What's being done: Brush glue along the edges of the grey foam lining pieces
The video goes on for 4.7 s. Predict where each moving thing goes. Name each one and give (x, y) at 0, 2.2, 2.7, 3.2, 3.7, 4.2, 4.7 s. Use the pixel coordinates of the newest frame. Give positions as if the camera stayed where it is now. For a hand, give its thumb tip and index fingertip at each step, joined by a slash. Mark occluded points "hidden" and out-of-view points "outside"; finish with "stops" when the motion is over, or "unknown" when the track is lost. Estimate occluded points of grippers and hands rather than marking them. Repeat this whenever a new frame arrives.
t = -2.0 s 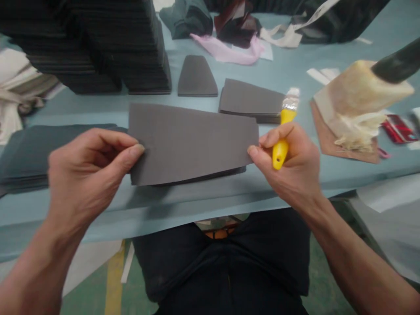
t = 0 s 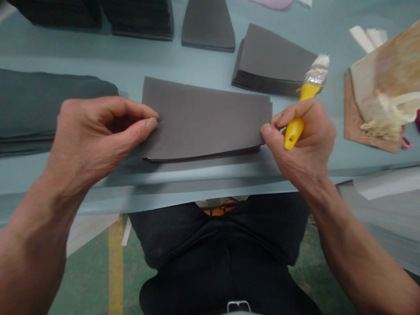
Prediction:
yellow-handled glue brush: (307, 98) (299, 100) (295, 101) (300, 101) (293, 105) stops
grey foam lining piece: (205, 120) (194, 121) (191, 119) (204, 124) (210, 124) (208, 122) (203, 127)
right hand: (259, 127)/(277, 127) (256, 129)/(277, 124) (256, 130)/(273, 125) (260, 134)/(269, 130) (256, 138)/(268, 131) (259, 135)/(269, 130) (258, 135)/(266, 133)

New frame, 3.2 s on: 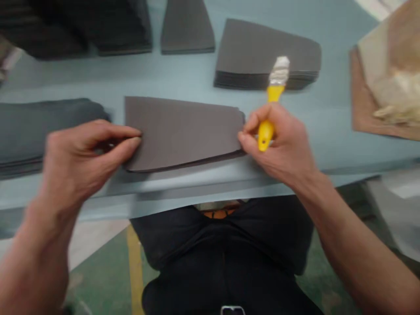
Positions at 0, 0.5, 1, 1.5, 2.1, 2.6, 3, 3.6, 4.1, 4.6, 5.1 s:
yellow-handled glue brush: (274, 100) (270, 104) (269, 104) (268, 106) (254, 107) (245, 99) (247, 103) (249, 103) (208, 105) stops
grey foam lining piece: (184, 132) (204, 128) (206, 125) (199, 134) (191, 145) (195, 142) stops
left hand: (135, 142)/(137, 138) (132, 145)/(142, 141) (126, 144)/(143, 142) (130, 147)/(141, 143) (130, 146)/(133, 140) (133, 148)/(141, 146) (47, 133)/(70, 127) (201, 140)/(177, 104) (180, 128)/(180, 105) (177, 130)/(173, 106) (167, 127)/(162, 103)
right hand: (239, 137)/(247, 134) (239, 141)/(250, 134) (241, 138)/(251, 132) (239, 138)/(247, 135) (238, 131)/(227, 139) (232, 135)/(232, 142) (232, 133)/(230, 141) (229, 137)/(228, 141) (189, 127)/(180, 125) (183, 142)/(183, 132) (177, 152)/(183, 134)

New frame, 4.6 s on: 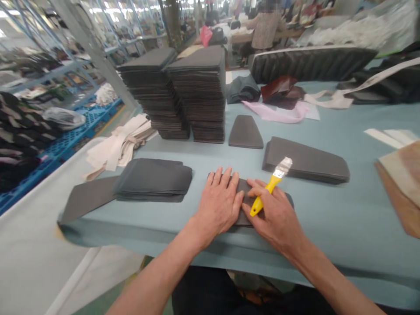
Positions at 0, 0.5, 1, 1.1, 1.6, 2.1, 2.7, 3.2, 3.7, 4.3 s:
yellow-handled glue brush: (271, 186) (271, 183) (271, 182) (271, 183) (271, 179) (251, 172) (137, 148) (149, 113) (359, 120) (339, 187)
dark-backed red-brown leather piece: (156, 176) (156, 176) (162, 176) (162, 176) (154, 172) (126, 159) (125, 187) (168, 183) (225, 183) (257, 202)
left hand: (241, 193)/(237, 175) (235, 190)/(232, 173) (171, 188)/(166, 178) (170, 185)/(167, 180) (161, 178)/(162, 184) (111, 163)/(120, 174) (120, 180)/(126, 169) (119, 198)/(163, 172) unknown
right hand: (246, 204)/(248, 197) (237, 209)/(247, 198) (237, 209)/(247, 197) (237, 210)/(247, 197) (240, 210)/(247, 197) (224, 196)/(230, 194) (9, 189)/(137, 159) (124, 140)/(118, 126) (269, 142)/(295, 138) (300, 198)/(314, 198)

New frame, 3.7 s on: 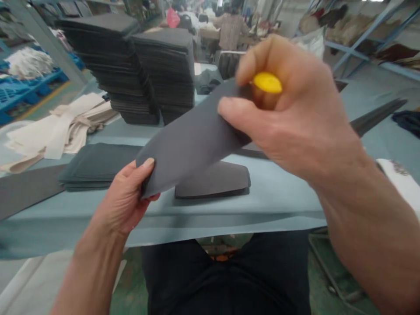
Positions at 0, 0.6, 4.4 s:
yellow-handled glue brush: (268, 83) (274, 155) (345, 136)
dark-backed red-brown leather piece: (194, 142) (222, 172) (259, 146)
right hand: (224, 106)/(237, 95) (252, 167)/(261, 166) (344, 132)/(323, 133)

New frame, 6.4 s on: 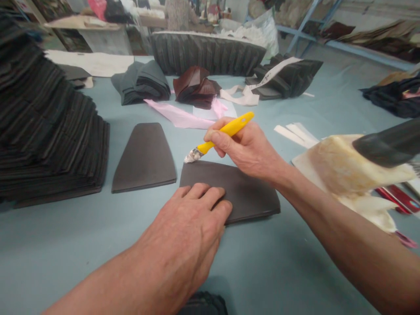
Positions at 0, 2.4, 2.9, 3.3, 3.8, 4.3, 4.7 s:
yellow-handled glue brush: (219, 137) (243, 226) (326, 216) (388, 204) outside outside hidden
grey foam lining piece: (232, 189) (232, 189) (232, 189) (232, 189) (232, 189) (232, 181) (230, 178)
left hand: (219, 224)/(226, 219) (206, 193)/(216, 195) (204, 186)/(204, 181) (197, 185)/(192, 175) (214, 228)/(211, 197) (203, 207)/(206, 190) (196, 187)/(195, 184)
right hand: (197, 132)/(212, 150) (199, 235)/(207, 238) (298, 225)/(285, 221) (357, 202)/(342, 207) outside/(387, 232) outside/(407, 247) outside

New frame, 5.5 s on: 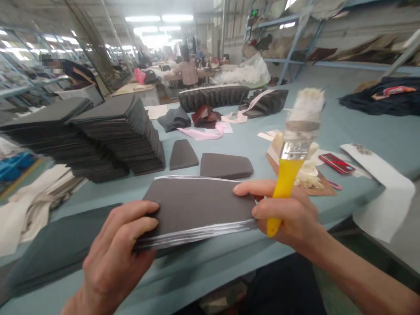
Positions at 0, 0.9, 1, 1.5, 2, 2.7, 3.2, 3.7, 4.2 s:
yellow-handled glue brush: (291, 161) (241, 179) (241, 184) (240, 196) (239, 196) (233, 198) (227, 202) (230, 199) (232, 198)
grey foam lining piece: (197, 208) (162, 192) (173, 192) (193, 202) (202, 205) (202, 206) stops
left hand: (149, 232)/(155, 228) (114, 230)/(108, 230) (120, 227)/(106, 219) (150, 232)/(143, 229) (154, 233)/(154, 229) (157, 233)/(155, 229) (154, 233)/(153, 230) stops
right hand: (251, 206)/(249, 221) (209, 194)/(227, 192) (209, 199)/(227, 195) (222, 211)/(233, 203) (225, 211)/(236, 208) (220, 213)/(236, 203) (215, 218)/(229, 205) (217, 213)/(232, 206) (220, 212)/(233, 204)

